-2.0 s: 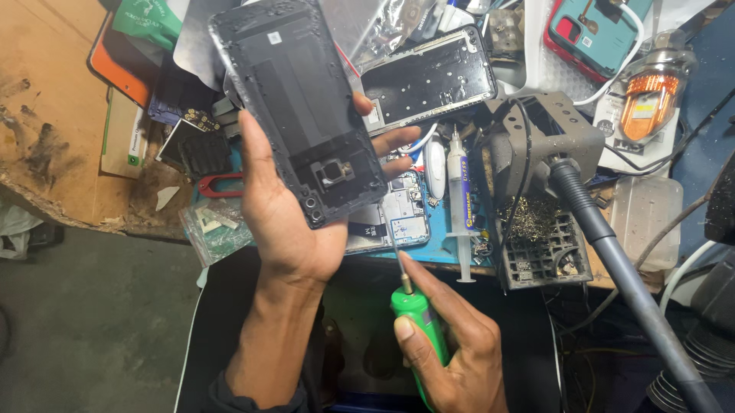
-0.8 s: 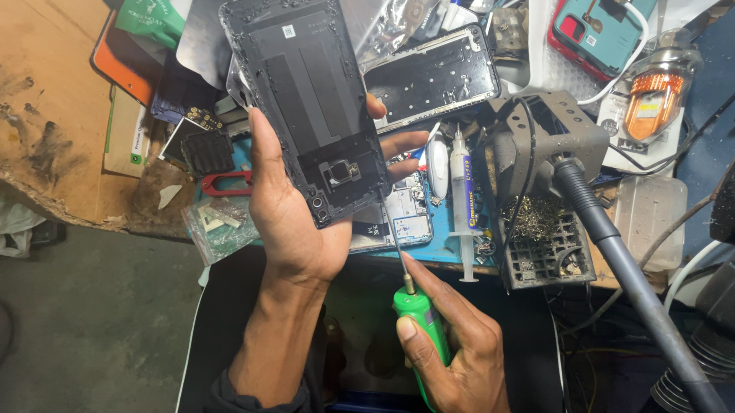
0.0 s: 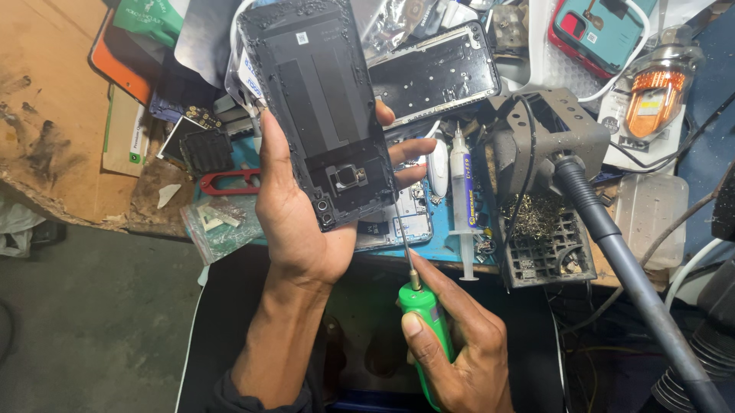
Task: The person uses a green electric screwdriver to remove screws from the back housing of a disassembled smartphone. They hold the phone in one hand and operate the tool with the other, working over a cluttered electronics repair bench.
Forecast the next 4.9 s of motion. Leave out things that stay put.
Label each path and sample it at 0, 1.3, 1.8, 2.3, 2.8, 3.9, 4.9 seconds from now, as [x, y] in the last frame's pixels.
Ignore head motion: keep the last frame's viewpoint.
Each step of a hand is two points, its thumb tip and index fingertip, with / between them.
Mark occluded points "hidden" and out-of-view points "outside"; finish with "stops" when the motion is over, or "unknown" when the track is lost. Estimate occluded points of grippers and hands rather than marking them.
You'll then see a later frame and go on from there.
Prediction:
black phone back housing: [318, 111] [303, 123] [293, 108] [389, 157] [392, 161] [372, 152] [360, 151]
left hand: [256, 118]/[363, 100] [223, 128]/[330, 87] [233, 110]/[300, 70] [406, 185]/[421, 189] [412, 193]/[427, 194] [392, 181]/[405, 179] [368, 165]/[390, 171]
right hand: [407, 318]/[415, 257] [408, 337]/[412, 266] [415, 339]/[407, 265] [432, 334]/[422, 269] [435, 328]/[411, 279] [439, 329]/[401, 273] [448, 328]/[389, 279]

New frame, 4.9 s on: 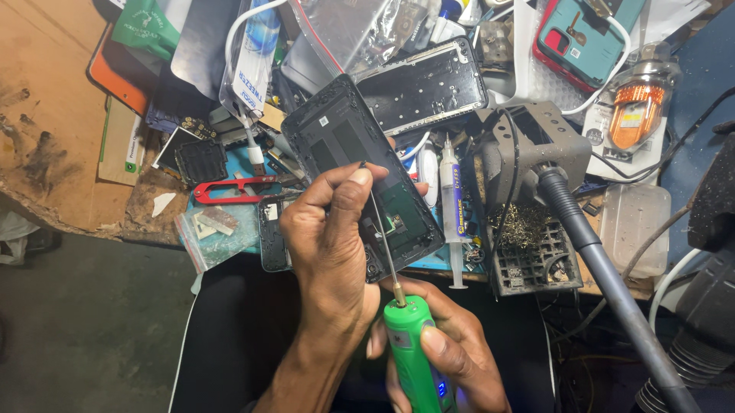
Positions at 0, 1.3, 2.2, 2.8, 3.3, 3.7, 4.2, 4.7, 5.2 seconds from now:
black phone back housing: [354, 161] [415, 191] [407, 185] [284, 135] [272, 125] [272, 127] [265, 124] [272, 123] [277, 125]
green electric screwdriver: [413, 348] [426, 344] [426, 342] [408, 343] [405, 341] [403, 343] [406, 341] [397, 352] [399, 351]
left hand: [361, 175]/[383, 180] [336, 173]/[355, 189] [340, 158]/[430, 144] [213, 126]/[303, 87] [206, 128]/[300, 90] [204, 130]/[307, 88] [193, 132]/[296, 92] [201, 130]/[306, 96] [208, 133]/[318, 103]
right hand: [439, 334]/[383, 285] [426, 342]/[427, 263] [441, 334]/[409, 257] [407, 333]/[386, 267] [391, 330]/[382, 269] [387, 336]/[377, 271] [391, 332]/[381, 270] [374, 345]/[366, 284] [377, 340]/[368, 279]

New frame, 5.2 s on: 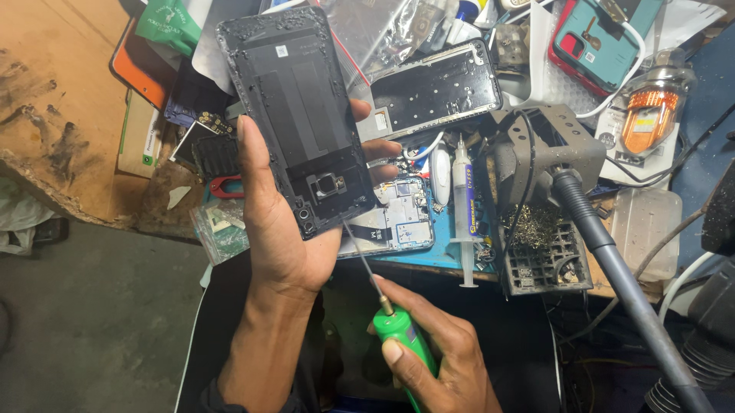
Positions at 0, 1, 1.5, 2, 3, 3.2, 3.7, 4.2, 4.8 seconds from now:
black phone back housing: [297, 122] [299, 123] [298, 125] [301, 123] [306, 122] [310, 125] [317, 128] [317, 128] [324, 131]
left hand: [231, 126]/[338, 101] [236, 127]/[343, 98] [230, 126]/[329, 97] [231, 128]/[333, 102] [236, 129]/[349, 100] [241, 128]/[356, 102] [247, 129]/[361, 108] [248, 131]/[358, 112] [255, 132]/[363, 117]
right hand: [385, 339]/[377, 278] [376, 354]/[371, 291] [376, 357]/[371, 291] [377, 366]/[368, 296] [377, 372]/[367, 301] stops

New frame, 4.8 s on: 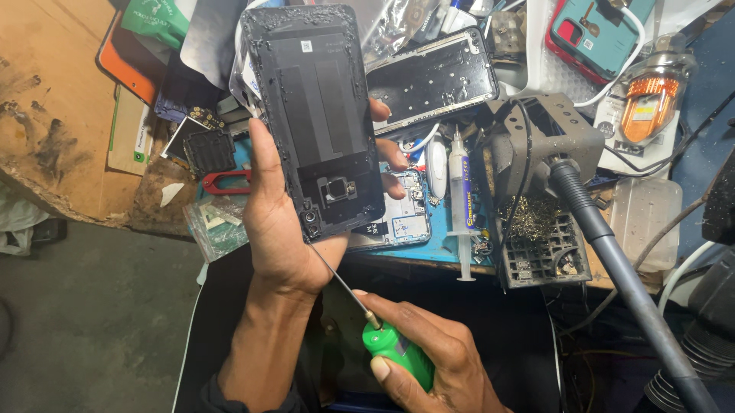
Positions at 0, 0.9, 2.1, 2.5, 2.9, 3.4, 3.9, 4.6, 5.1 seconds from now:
black phone back housing: [314, 122] [319, 124] [410, 162] [396, 159] [387, 152] [381, 149] [355, 132] [376, 111] [406, 132]
green electric screwdriver: [401, 358] [402, 355] [432, 336] [430, 339] [428, 341] [432, 342] [429, 353] [432, 276] [443, 292]
left hand: [242, 124]/[354, 106] [245, 126]/[360, 108] [424, 194]/[443, 195] [415, 183]/[430, 185] [406, 176]/[420, 178] [397, 167]/[411, 171] [334, 146]/[360, 163] [320, 187]/[347, 203] [341, 206]/[322, 245]
right hand: [378, 366]/[365, 295] [377, 361]/[367, 291] [432, 327]/[420, 275] [438, 329]/[414, 273] [438, 332]/[402, 274] [451, 329]/[395, 272] [441, 353]/[396, 281] [440, 257]/[426, 184] [455, 280]/[451, 199]

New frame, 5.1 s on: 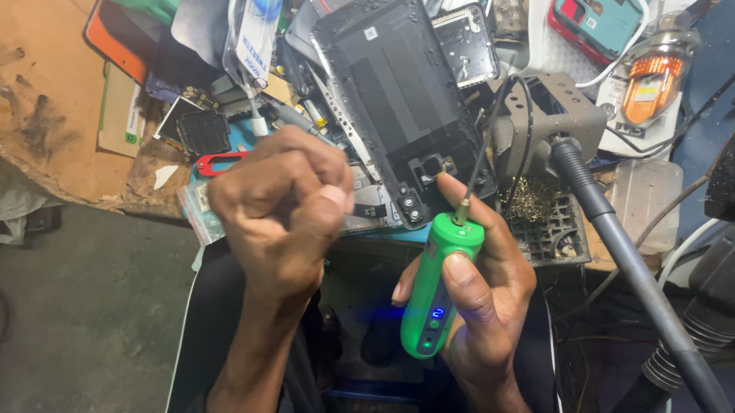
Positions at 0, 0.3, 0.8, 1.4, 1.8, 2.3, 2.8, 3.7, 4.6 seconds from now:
black phone back housing: [403, 110] [410, 112] [417, 108] [313, 125] [342, 133] [326, 125] [342, 111] [332, 113] [341, 116]
green electric screwdriver: [442, 274] [449, 275] [452, 280] [432, 294] [422, 303] [428, 304] [428, 303] [408, 316] [406, 316]
left hand: [337, 187]/[318, 227] [365, 255]/[360, 209] [321, 116]/[339, 145] [236, 115]/[364, 115] [270, 118]/[385, 118] [307, 116]/[330, 78] [294, 120]/[321, 106] [281, 135]/[297, 114] [289, 140]/[322, 122]
right hand: [454, 261]/[450, 180] [466, 266]/[458, 186] [477, 276]/[464, 189] [452, 276]/[423, 209] [425, 289]/[398, 227] [436, 286]/[407, 221] [432, 280]/[409, 214] [389, 293]/[384, 231] [388, 297]/[384, 235]

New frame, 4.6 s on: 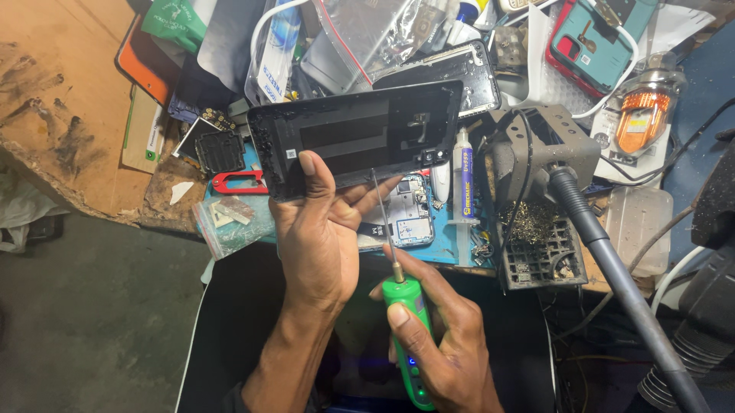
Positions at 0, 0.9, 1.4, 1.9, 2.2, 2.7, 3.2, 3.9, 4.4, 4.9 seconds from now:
black phone back housing: [357, 138] [352, 135] [349, 134] [352, 135] [354, 135] [351, 134] stops
green electric screwdriver: [411, 330] [410, 332] [410, 331] [413, 330] [413, 330] [417, 327] [425, 322] [422, 323] stops
left hand: [308, 159]/[338, 143] [305, 160]/[332, 140] [304, 160]/[338, 148] [307, 164]/[336, 146] [309, 165]/[330, 143] [306, 161]/[328, 137] [300, 160]/[320, 134] [299, 161]/[313, 137] [304, 163]/[326, 140] [306, 164]/[322, 145]
right hand: [394, 311]/[391, 251] [390, 312]/[386, 253] [388, 310]/[388, 252] [392, 311]/[392, 250] [390, 311]/[392, 250] [394, 305]/[396, 248] [409, 298]/[410, 242] [404, 299]/[404, 243] stops

